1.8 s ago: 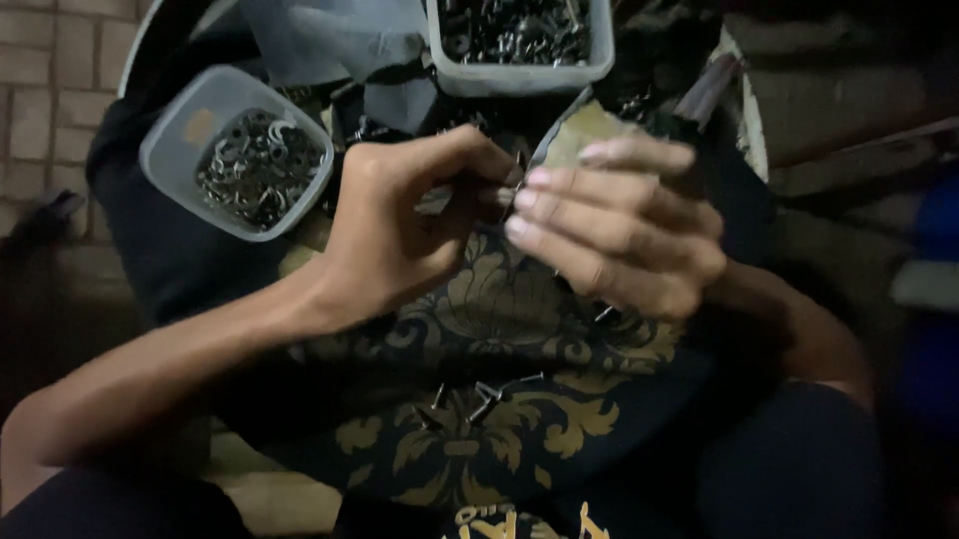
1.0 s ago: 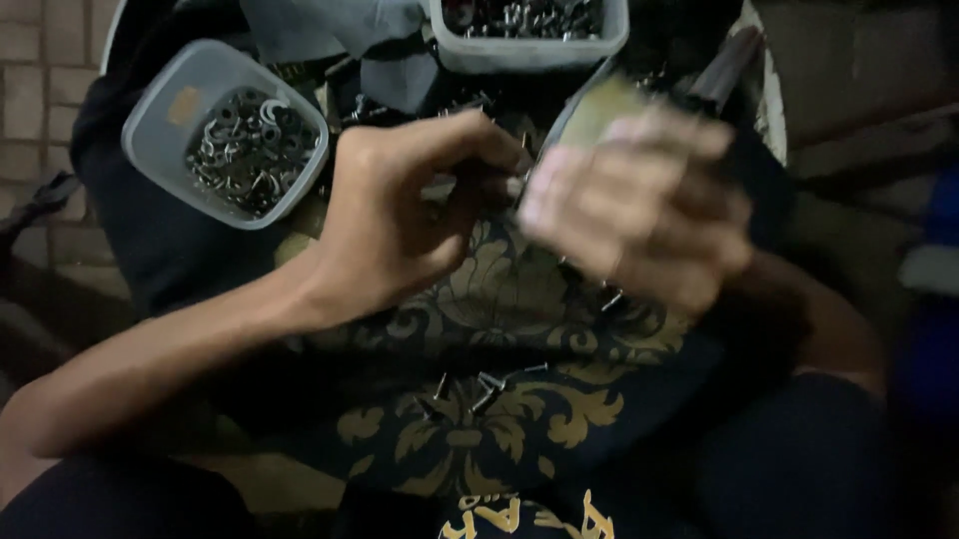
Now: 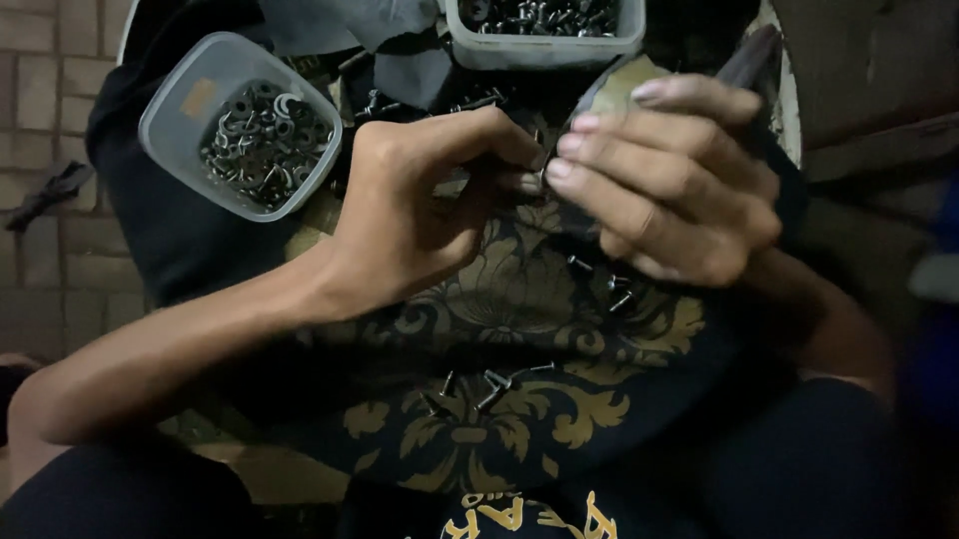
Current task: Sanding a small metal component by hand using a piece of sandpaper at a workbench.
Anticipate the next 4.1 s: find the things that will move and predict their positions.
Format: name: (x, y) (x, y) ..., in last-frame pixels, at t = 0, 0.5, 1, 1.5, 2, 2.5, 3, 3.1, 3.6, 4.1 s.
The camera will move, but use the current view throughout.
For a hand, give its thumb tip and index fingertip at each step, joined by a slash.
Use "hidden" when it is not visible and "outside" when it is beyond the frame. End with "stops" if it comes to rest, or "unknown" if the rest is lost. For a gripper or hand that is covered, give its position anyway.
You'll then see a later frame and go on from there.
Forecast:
folded piece of sandpaper: (617, 102) (619, 104) (616, 118) (619, 127) (615, 113) (623, 99) (633, 84) (630, 106) stops
left hand: (500, 182)/(529, 178) (505, 180)/(531, 176) (502, 182)/(530, 179) (481, 186)/(528, 175) (485, 192)/(533, 172) (536, 169)/(536, 168) (531, 164)/(539, 164) (502, 171)/(537, 159) (477, 185)/(537, 171) (480, 186)/(541, 176)
right hand: (603, 225)/(556, 173) (587, 219)/(553, 184) (555, 179)/(546, 202) (551, 208)/(528, 221) (558, 205)/(540, 193) (637, 208)/(634, 98) (615, 210)/(552, 159) (595, 236)/(538, 195) (598, 246)/(547, 176) (609, 246)/(549, 180)

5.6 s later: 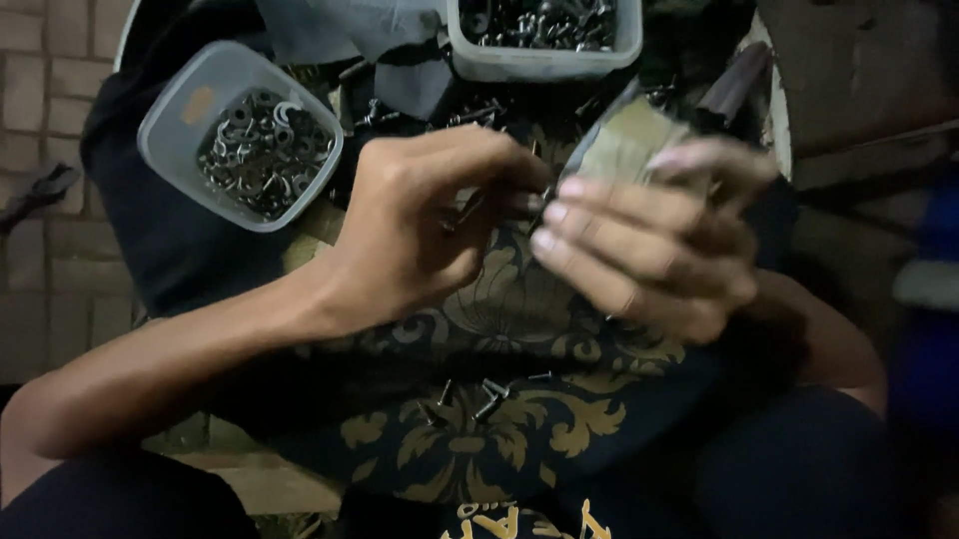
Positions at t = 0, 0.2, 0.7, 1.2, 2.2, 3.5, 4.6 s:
small Phillips-head screw: (542, 201) (544, 201) (544, 203) hidden hidden hidden (514, 113)
folded piece of sandpaper: (623, 154) (629, 139) (623, 149) (631, 133) (627, 140) (586, 166) (643, 118)
left hand: (495, 201)/(540, 191) (492, 199)/(541, 189) (494, 202)/(543, 193) (508, 189)/(541, 195) (509, 188)/(533, 195) (530, 153)/(533, 174) (512, 127)/(507, 113)
right hand: (546, 226)/(541, 242) (555, 218)/(542, 230) (551, 222)/(536, 246) (560, 202)/(550, 211) (553, 228)/(541, 221) (524, 215)/(532, 160) (570, 130)/(558, 124)

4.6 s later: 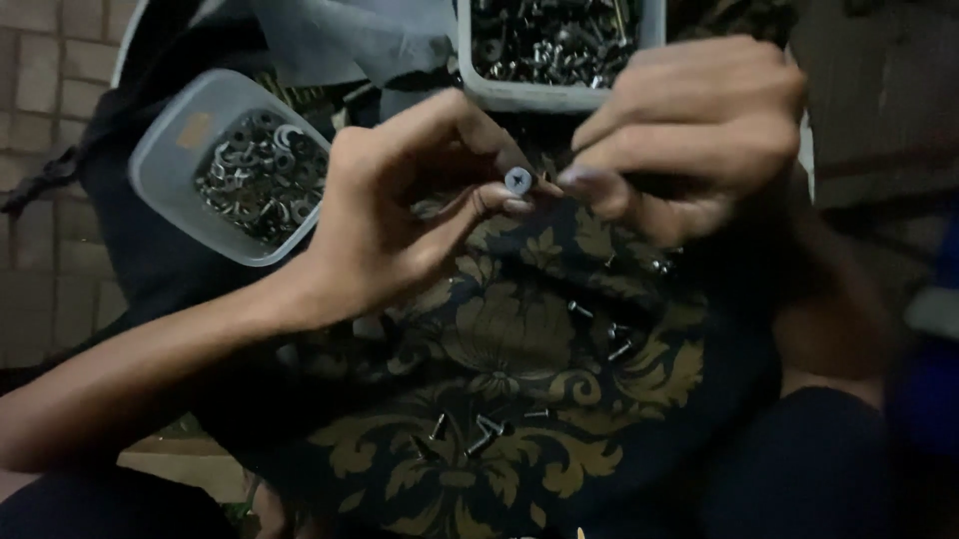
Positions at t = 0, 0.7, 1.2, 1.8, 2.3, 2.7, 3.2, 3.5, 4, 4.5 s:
small Phillips-head screw: (518, 181) hidden hidden (496, 121) (502, 140) (506, 154) (511, 172) (513, 167) (504, 159) (524, 169)
folded piece of sandpaper: (659, 186) (607, 196) (586, 189) (587, 99) (535, 178) (548, 206) (564, 197) (560, 205) (549, 221) (548, 264)
left hand: (516, 199)/(511, 178) (524, 232)/(547, 194) (524, 224)/(529, 201) (490, 135)/(493, 112) (468, 145)/(476, 170) (471, 155)/(482, 170) (488, 158)/(490, 168) (500, 162)/(496, 174) (493, 160)/(497, 160) (514, 169)/(518, 155)
right hand: (579, 196)/(568, 179) (543, 271)/(540, 173) (534, 217)/(529, 193) (601, 85)/(605, 10) (527, 240)/(559, 232) (512, 225)/(498, 224) (522, 185)/(519, 207) (537, 192)/(516, 208) (519, 197)/(503, 197) (536, 203)/(516, 214)

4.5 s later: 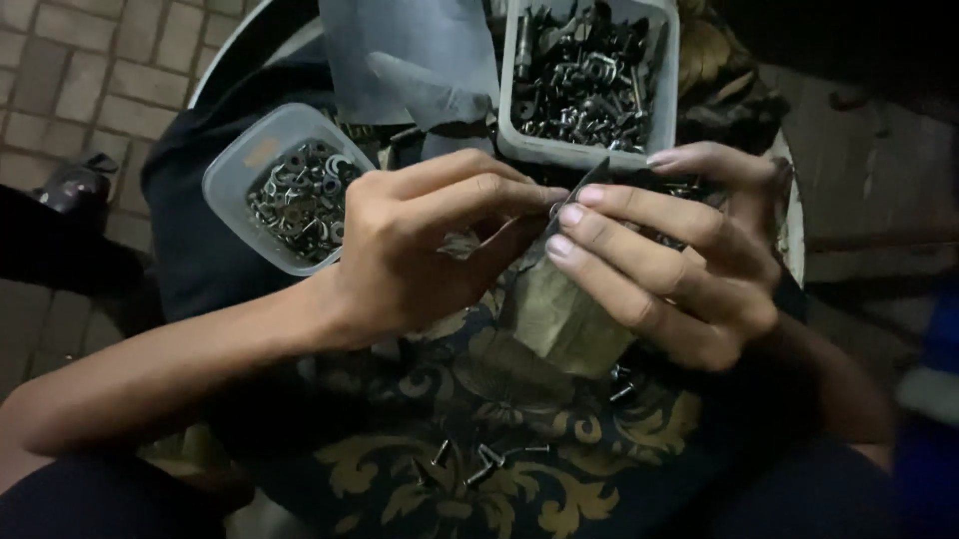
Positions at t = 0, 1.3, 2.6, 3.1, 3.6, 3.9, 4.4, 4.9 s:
small Phillips-head screw: (557, 210) (559, 227) (561, 230) (559, 240) (554, 243) (559, 247) (546, 240) (551, 235)
folded piece of sandpaper: (575, 292) (586, 295) (595, 298) (589, 306) (583, 319) (569, 333) (562, 336) (564, 340)
left hand: (548, 209)/(555, 198) (535, 225)/(559, 226) (551, 228)/(559, 233) (548, 238)/(557, 238) (541, 244)/(554, 247) (552, 246)/(552, 250) (548, 243)/(541, 254) (531, 219)/(546, 237)
right hand: (569, 238)/(550, 246) (567, 243)/(554, 244) (570, 243)/(555, 244) (568, 248)/(558, 254) (567, 264)/(548, 270) (563, 281)/(537, 295) (544, 294)/(527, 291) (530, 298)/(524, 302)

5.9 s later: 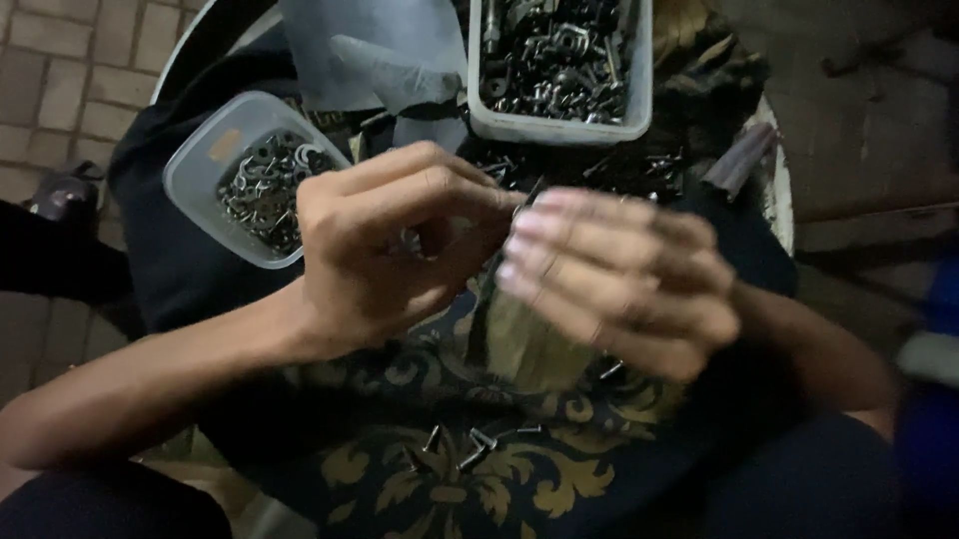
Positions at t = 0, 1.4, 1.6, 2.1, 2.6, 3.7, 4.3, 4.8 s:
small Phillips-head screw: (518, 213) hidden (521, 212) (520, 208) (521, 208) hidden (515, 204) (489, 177)
folded piece of sandpaper: (539, 314) (536, 308) (531, 322) (545, 305) (555, 287) (539, 326) (606, 337) (551, 295)
left hand: (513, 209)/(518, 209) (502, 210)/(515, 223) (503, 213)/(517, 213) (509, 213)/(521, 202) (510, 203)/(525, 199) (501, 203)/(515, 208) (485, 190)/(512, 196) (424, 188)/(477, 178)
right hand: (510, 286)/(500, 281) (503, 281)/(506, 269) (499, 297)/(501, 298) (517, 283)/(515, 274) (523, 249)/(524, 239) (510, 297)/(514, 282) (578, 265)/(572, 284) (516, 224)/(510, 244)

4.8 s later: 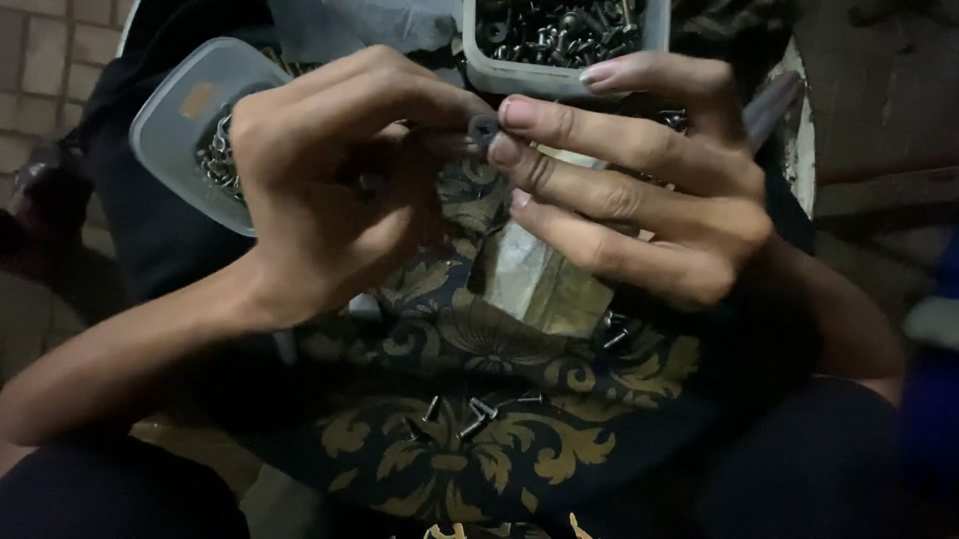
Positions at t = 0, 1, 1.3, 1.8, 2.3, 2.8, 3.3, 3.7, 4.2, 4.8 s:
small Phillips-head screw: (482, 130) (511, 156) (516, 169) (523, 181) (527, 184) (523, 195) (520, 189) (518, 167) (515, 176) (519, 176)
folded piece of sandpaper: (551, 262) (551, 249) (550, 251) (578, 241) (563, 256) (550, 281) (544, 281) (600, 249) (556, 270) (565, 248)
left hand: (410, 144)/(469, 132) (457, 134)/(501, 151) (464, 148)/(512, 167) (481, 157)/(521, 177) (483, 150)/(525, 178) (507, 170)/(523, 186) (484, 162)/(517, 185) (498, 155)/(518, 166) (456, 178)/(512, 182) (439, 205)/(518, 185)
right hand: (513, 183)/(506, 206) (526, 193)/(518, 201) (536, 189)/(519, 203) (564, 190)/(530, 181) (549, 190)/(532, 200) (527, 229)/(509, 242) (508, 236)/(509, 253) (570, 178)/(551, 199) (529, 224)/(515, 218) (535, 194)/(520, 200)

